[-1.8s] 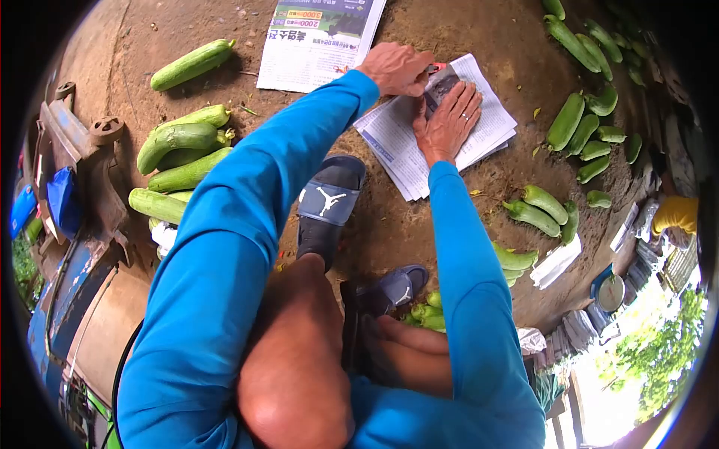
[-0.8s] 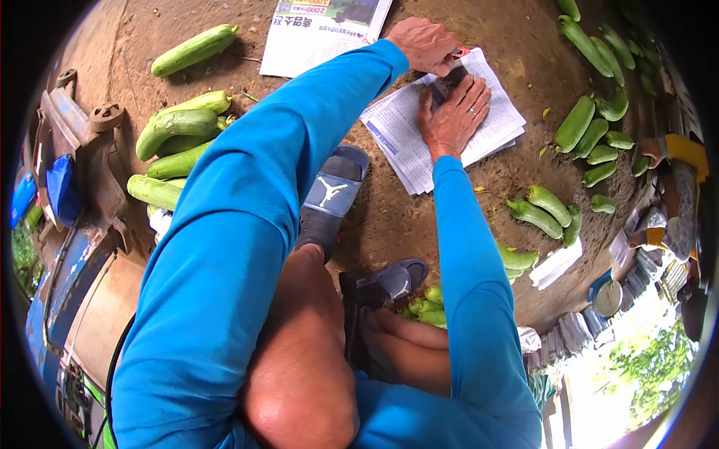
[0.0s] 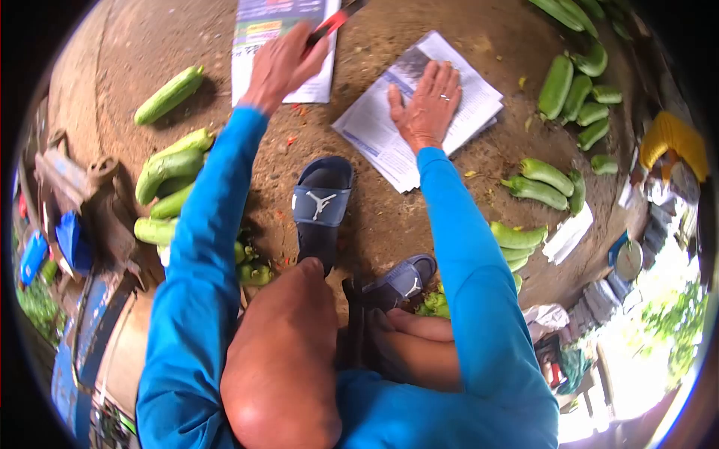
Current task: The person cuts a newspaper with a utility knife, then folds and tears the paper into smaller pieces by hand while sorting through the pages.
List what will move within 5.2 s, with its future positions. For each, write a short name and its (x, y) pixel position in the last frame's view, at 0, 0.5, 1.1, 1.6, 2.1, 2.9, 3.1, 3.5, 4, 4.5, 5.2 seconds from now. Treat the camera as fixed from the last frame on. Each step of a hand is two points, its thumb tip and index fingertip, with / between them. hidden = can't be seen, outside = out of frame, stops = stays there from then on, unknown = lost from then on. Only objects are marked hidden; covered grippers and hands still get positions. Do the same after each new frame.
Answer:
red utility knife: (329, 25) (304, 144) (317, 191) stops
newspaper section with a group photo and ads: (416, 110) (416, 110) (416, 110) (419, 108) (423, 109) (416, 97) (416, 94) (413, 98) (405, 98) (396, 101) (349, 112)
left hand: (328, 41)/(305, 45) (291, 137)/(275, 135) (367, 148)/(363, 123) (364, 148)/(362, 119) (364, 143)/(360, 118) (412, 112)/(405, 101) (413, 110)/(408, 101) (410, 114)/(405, 108) (415, 115)/(417, 119) (412, 120)/(414, 125) (304, 99)/(303, 95)
right hand: (392, 84)/(436, 60) (451, 98)/(484, 90) (483, 105)/(502, 101) (490, 95)/(493, 101) (470, 106)/(467, 104) (421, 114)/(436, 102) (420, 114)/(436, 102) (422, 114)/(437, 105) (437, 118)/(428, 105) (435, 119)/(420, 113) (381, 132)/(374, 123)

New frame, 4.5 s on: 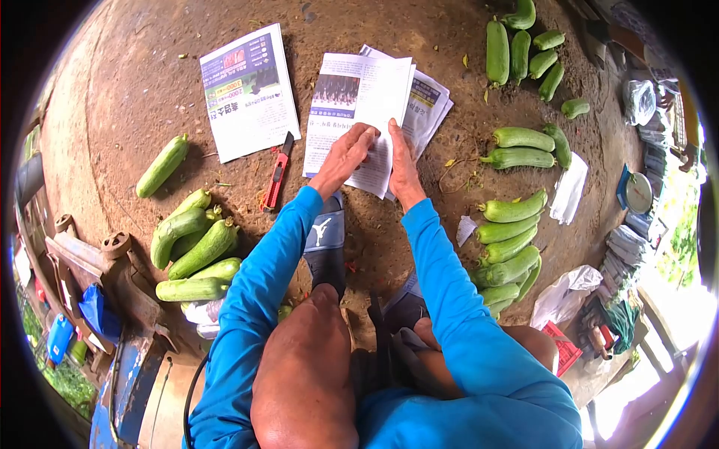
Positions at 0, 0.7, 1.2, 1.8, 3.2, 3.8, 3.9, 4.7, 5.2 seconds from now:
red utility knife: (279, 175) (279, 175) (279, 175) (279, 175) (279, 175) (279, 175) (279, 175) (279, 175) (288, 238)
newspaper section with a group photo and ads: (357, 119) (322, 142) (302, 124) (231, 109) stops
newspaper section with a man's portrait: (424, 112) (424, 112) (424, 112) (386, 122) (401, 134) (399, 134) (395, 133) (384, 134) (388, 139)
left hand: (372, 128)/(378, 134) (278, 140)/(278, 139) (251, 125)/(238, 116) (277, 116)/(260, 96) (343, 130)/(334, 113) (332, 139)/(328, 118) (311, 149)/(304, 129) (280, 198)/(269, 190) (277, 197)/(266, 186)
right hand: (393, 121)/(381, 122) (351, 149)/(344, 144) (345, 151)/(334, 149) (421, 139)/(430, 135) (437, 132)/(452, 133) (439, 115)/(457, 108) (435, 117)/(454, 110) (429, 120)/(443, 118) (441, 119)/(438, 116)

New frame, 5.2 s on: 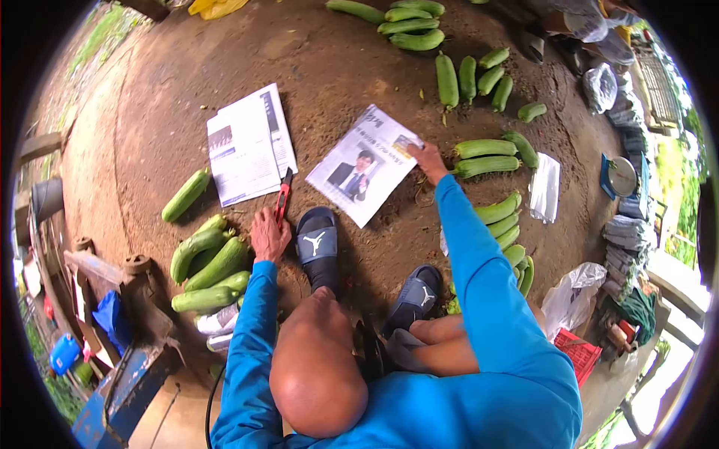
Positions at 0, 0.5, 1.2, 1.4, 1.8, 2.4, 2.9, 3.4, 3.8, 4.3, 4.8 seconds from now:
red utility knife: (282, 199) (282, 198) (320, 214) (344, 196) (356, 260) (332, 349) (533, 322) hidden hidden hidden hidden
newspaper section with a man's portrait: (365, 165) (389, 176) stops
left hand: (282, 219)/(272, 210) (288, 216)/(279, 218) (304, 252)/(309, 249) (277, 262)/(291, 249) (226, 287)/(242, 282) (86, 267)/(96, 254) (78, 378)/(93, 370) (113, 313)/(135, 315) (267, 209)/(270, 195) (273, 191)/(264, 186) (239, 188)/(215, 187)
right hand: (406, 143)/(405, 143) (420, 149)/(425, 143) (320, 237)/(317, 232) (338, 229)/(330, 231) (356, 282)/(351, 279) (356, 415)/(342, 390) (530, 359)/(526, 350) (460, 369)/(461, 359) (378, 445)/(396, 446) (400, 398)/(425, 369) (419, 345)/(427, 326)

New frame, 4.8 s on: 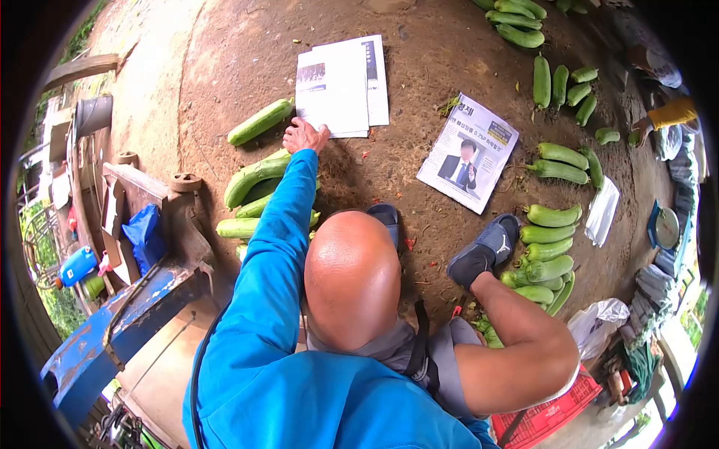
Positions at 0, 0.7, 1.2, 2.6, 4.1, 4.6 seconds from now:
newspaper section with a group photo and ads: (333, 92) (338, 87) (327, 137) (425, 179) (459, 188) (465, 177)
left hand: (322, 125)/(295, 120) (323, 117)/(309, 124) (370, 134)/(360, 129) (375, 183)/(358, 177) (411, 213)/(410, 207) (380, 161)/(388, 164)
right hand: (489, 316)/(495, 300) (501, 317)/(498, 312) (536, 199)/(535, 200) (470, 196)/(464, 201) (513, 205)/(501, 208) (527, 207)/(519, 204)

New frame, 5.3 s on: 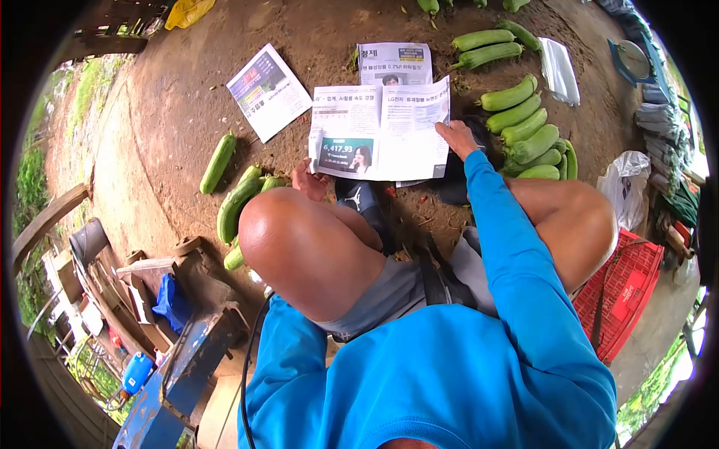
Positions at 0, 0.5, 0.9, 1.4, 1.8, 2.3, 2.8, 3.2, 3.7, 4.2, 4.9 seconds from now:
newspaper section with a group photo and ads: (379, 131) (384, 134) (406, 134) (370, 129) (350, 128) (336, 128) (337, 127) (339, 128) (338, 127) (334, 122) (334, 129)
folded newspaper pages with a dark photo: hidden hidden hidden (443, 131) (433, 130) (425, 128) (428, 129) (430, 119) stops
left hand: (311, 158)/(314, 156) (327, 147)/(329, 152) (384, 164)/(383, 163) (296, 149)/(296, 157) (288, 151)/(281, 160) (276, 152)/(270, 156) (359, 156)/(356, 142) (390, 160)/(383, 148) (379, 133)/(374, 132) (372, 115)/(372, 122) (270, 122)/(265, 132)
right hand: (434, 121)/(443, 128) (437, 129)/(444, 136) (441, 133)/(446, 137) (437, 131)/(439, 134) (435, 128)/(439, 135) (435, 129)/(436, 131) (439, 129)/(447, 129) (418, 124)/(430, 113) (400, 113)/(407, 114) (383, 114)/(388, 111) (369, 123)/(371, 108)

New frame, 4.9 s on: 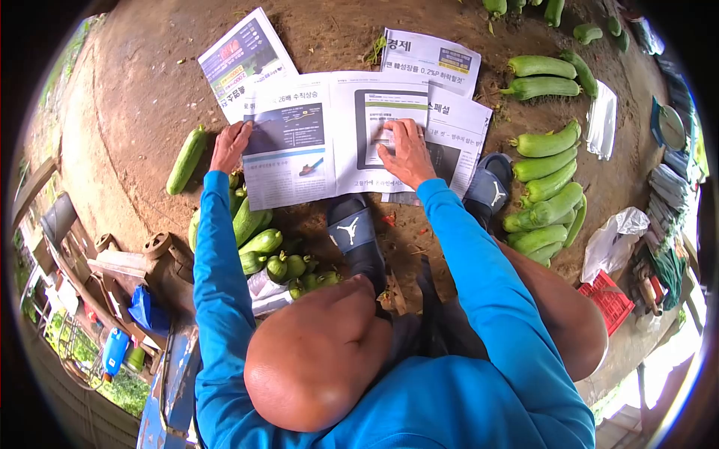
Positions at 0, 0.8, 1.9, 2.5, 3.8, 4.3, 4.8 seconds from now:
folded newspaper pages with a dark photo: (452, 144) (442, 153) (419, 154) (416, 147) (414, 144) (413, 146) (405, 164)
left hand: (251, 121)/(244, 131) (387, 147)/(389, 133) (413, 138)/(413, 127) (406, 141)/(411, 126) (402, 142)/(407, 126) (403, 142)/(405, 127) (362, 133)/(358, 134)
right hand: (382, 145)/(388, 124) (475, 116)/(485, 102) (425, 131)/(420, 120) (418, 130)/(419, 122) (412, 133)/(414, 121) (409, 132)/(413, 124) (435, 135)/(429, 135)

